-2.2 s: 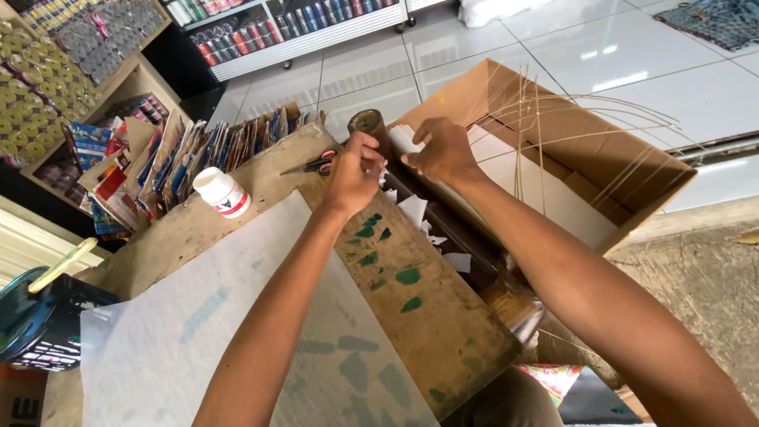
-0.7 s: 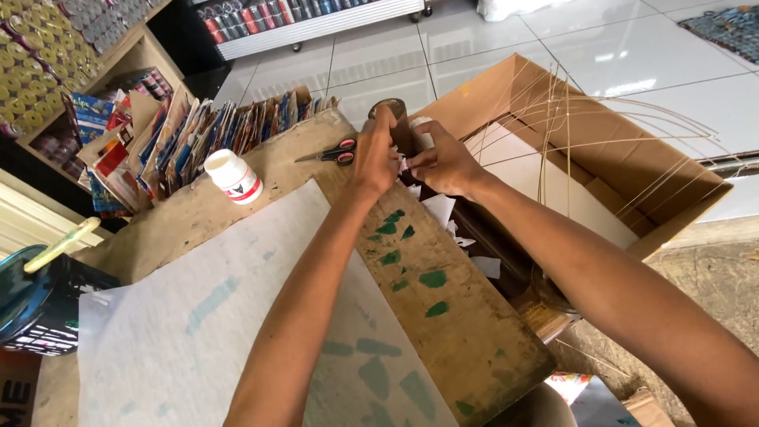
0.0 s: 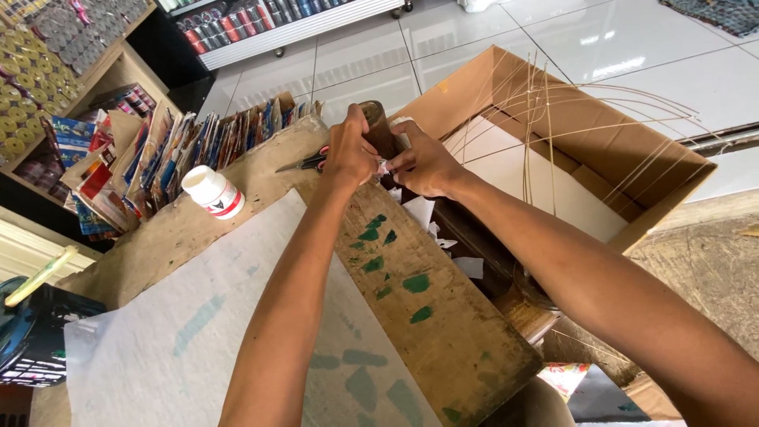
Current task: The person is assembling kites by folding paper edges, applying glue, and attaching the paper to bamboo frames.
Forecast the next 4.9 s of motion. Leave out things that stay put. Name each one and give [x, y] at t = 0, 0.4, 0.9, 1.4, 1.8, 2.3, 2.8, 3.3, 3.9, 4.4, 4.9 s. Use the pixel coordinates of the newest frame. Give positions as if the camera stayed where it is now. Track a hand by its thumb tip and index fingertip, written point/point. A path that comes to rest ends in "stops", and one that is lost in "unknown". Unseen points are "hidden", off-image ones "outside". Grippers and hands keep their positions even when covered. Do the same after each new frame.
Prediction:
bamboo kite frame with string: hidden hidden hidden hidden hidden [539, 154] [541, 126] [567, 123] [561, 98] [550, 120] [570, 97]
left hand: [377, 162]/[363, 128] [378, 168]/[377, 141] [370, 157]/[370, 152] [392, 170]/[379, 179] [427, 153]/[418, 157] [526, 145]/[519, 132] [535, 107]/[532, 105] [566, 112]/[578, 100] [562, 69]/[557, 56] [517, 79]/[503, 64] [514, 102]/[503, 81]
right hand: [397, 179]/[392, 136] [446, 140]/[449, 103] [429, 151]/[427, 131] [440, 153]/[440, 131] [546, 162]/[554, 151] [539, 160]/[542, 146] [546, 148]/[547, 130] [595, 115]/[589, 86] [601, 134]/[596, 125] [526, 183]/[534, 173] [572, 110]/[567, 98]

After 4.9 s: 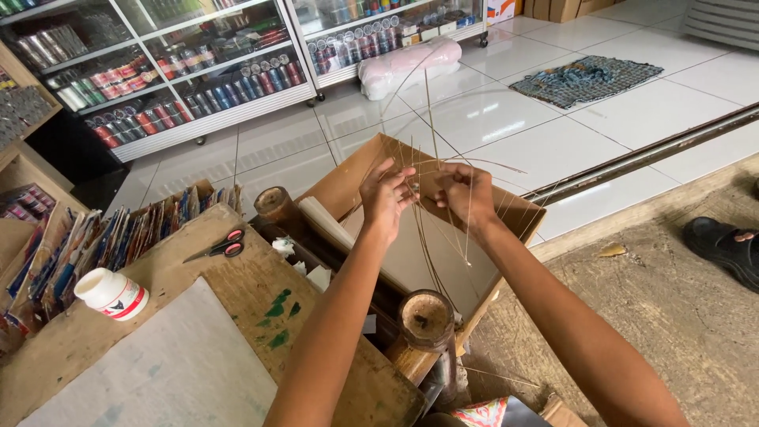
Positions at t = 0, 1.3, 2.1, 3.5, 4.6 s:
bamboo kite frame with string: [439, 168] [313, 124] [26, 406] outside outside
left hand: [399, 175]/[390, 160] [291, 109]/[289, 93] outside [106, 393]/[114, 374] [126, 407]/[115, 385]
right hand: [440, 178]/[437, 169] [336, 147]/[319, 135] outside/[45, 417] outside/[133, 413] outside

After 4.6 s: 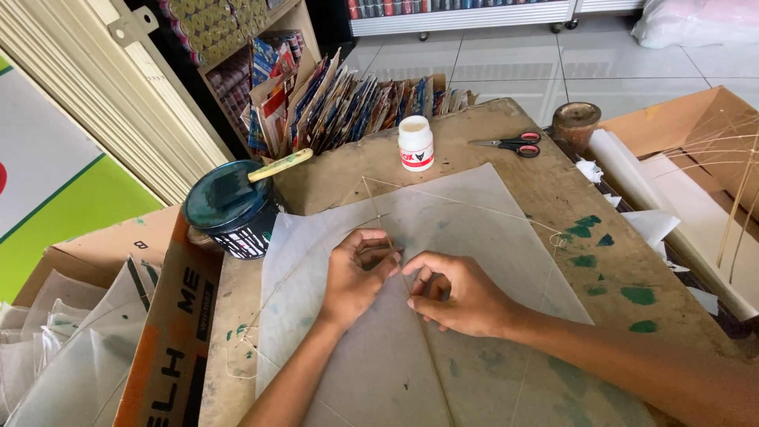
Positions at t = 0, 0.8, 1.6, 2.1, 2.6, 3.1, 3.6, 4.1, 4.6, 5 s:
white glue jar with red label: [415, 144] [415, 144] [415, 144] [415, 144] [420, 143] [400, 207] [286, 249] [235, 265] [306, 217] [419, 190]
bamboo kite frame with string: [417, 306] [416, 309] [419, 306] [413, 301] [416, 298] [428, 310] [433, 327] [445, 312] [431, 326] [427, 326]
left hand: [399, 261]/[386, 238] [380, 252]/[374, 231] [382, 239]/[365, 230] [361, 230]/[349, 223] [370, 234]/[366, 232] [327, 226]/[323, 204] [248, 273]/[243, 259] [216, 297]/[216, 290] [327, 260]/[290, 222] [389, 221]/[391, 229]
right hand: [416, 305]/[402, 278] [419, 292]/[410, 273] [421, 278]/[417, 259] [423, 177]/[438, 143] [406, 160]/[445, 108] [378, 234]/[425, 157] [279, 282]/[295, 198] [221, 293]/[244, 219] [288, 251]/[321, 167] [397, 214]/[448, 155]

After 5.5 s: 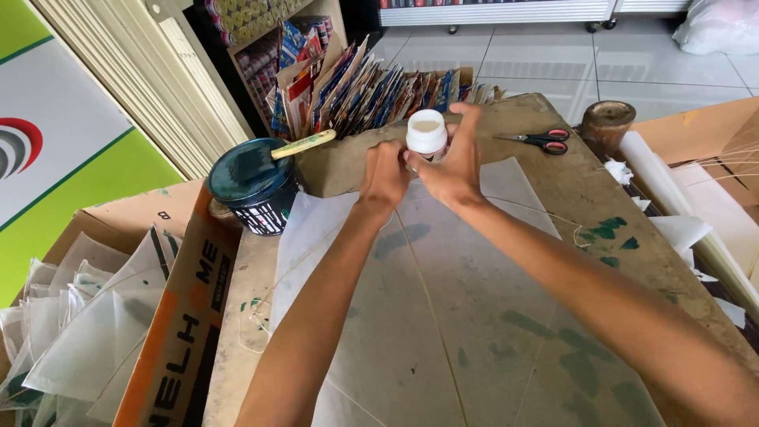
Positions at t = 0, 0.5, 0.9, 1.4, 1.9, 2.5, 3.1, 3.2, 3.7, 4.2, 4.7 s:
white glue jar with red label: [426, 136] [432, 142] [434, 140] [433, 141] [428, 130] [407, 196] [409, 237] [411, 238] stops
bamboo kite frame with string: [427, 297] [422, 289] [419, 289] [419, 288] [425, 292] [433, 324] stops
left hand: [403, 153]/[406, 161] [409, 150]/[405, 161] [402, 153]/[404, 158] [397, 150]/[403, 150] [384, 168]/[401, 142] [369, 217]/[385, 183] [372, 235]/[394, 201] [373, 244]/[390, 206] [409, 275]/[401, 221] [421, 277]/[410, 223] [422, 276]/[412, 226]
right hand: [411, 155]/[453, 108] [414, 157]/[455, 113] [416, 157]/[454, 110] [416, 158]/[454, 111] [412, 144]/[459, 94] [393, 217]/[430, 156] [400, 263]/[424, 197] [402, 265]/[426, 197] [417, 268]/[431, 203] [407, 264]/[421, 212] [414, 264]/[421, 241]

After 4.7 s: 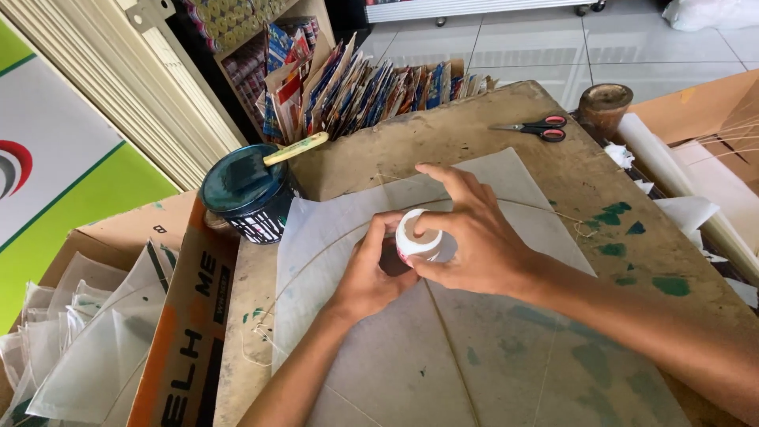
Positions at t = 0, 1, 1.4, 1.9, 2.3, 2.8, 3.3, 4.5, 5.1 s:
left hand: [426, 272]/[412, 222] [423, 270]/[414, 227] [422, 271]/[417, 228] [424, 273]/[411, 225] [426, 274]/[410, 223] [426, 274]/[410, 221] [423, 277]/[384, 202] [531, 254]/[531, 213] [528, 254]/[528, 213]
right hand: [417, 260]/[423, 236] [420, 274]/[428, 259] [418, 275]/[431, 261] [426, 282]/[429, 247] [432, 279]/[435, 244] [433, 280]/[435, 249] [551, 248]/[538, 213] [593, 214]/[561, 217] [606, 217]/[581, 226]

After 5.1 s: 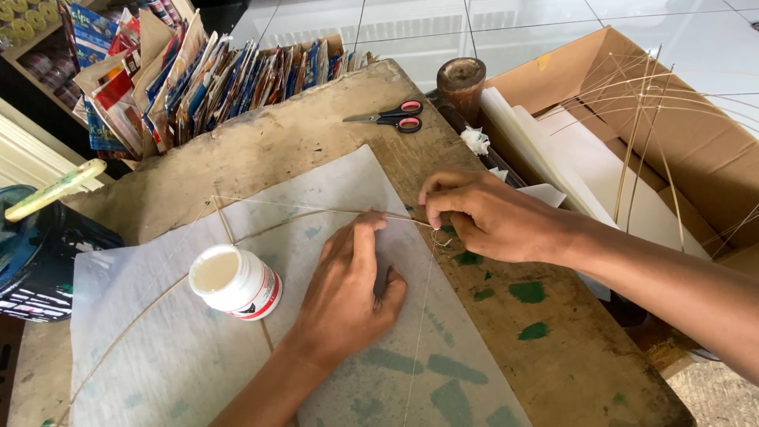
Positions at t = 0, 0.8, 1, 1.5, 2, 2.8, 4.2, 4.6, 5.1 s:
left hand: [391, 275]/[383, 229] [388, 271]/[386, 223] [388, 271]/[386, 223] [389, 271]/[387, 223] [390, 272]/[389, 224] [387, 271]/[385, 224] outside outside outside
right hand: [468, 220]/[443, 234] [458, 211]/[432, 235] [457, 211]/[429, 233] [459, 211]/[425, 234] [460, 210]/[411, 224] [457, 210]/[422, 227] [112, 393]/[67, 402] [112, 394]/[81, 409] [118, 394]/[87, 410]

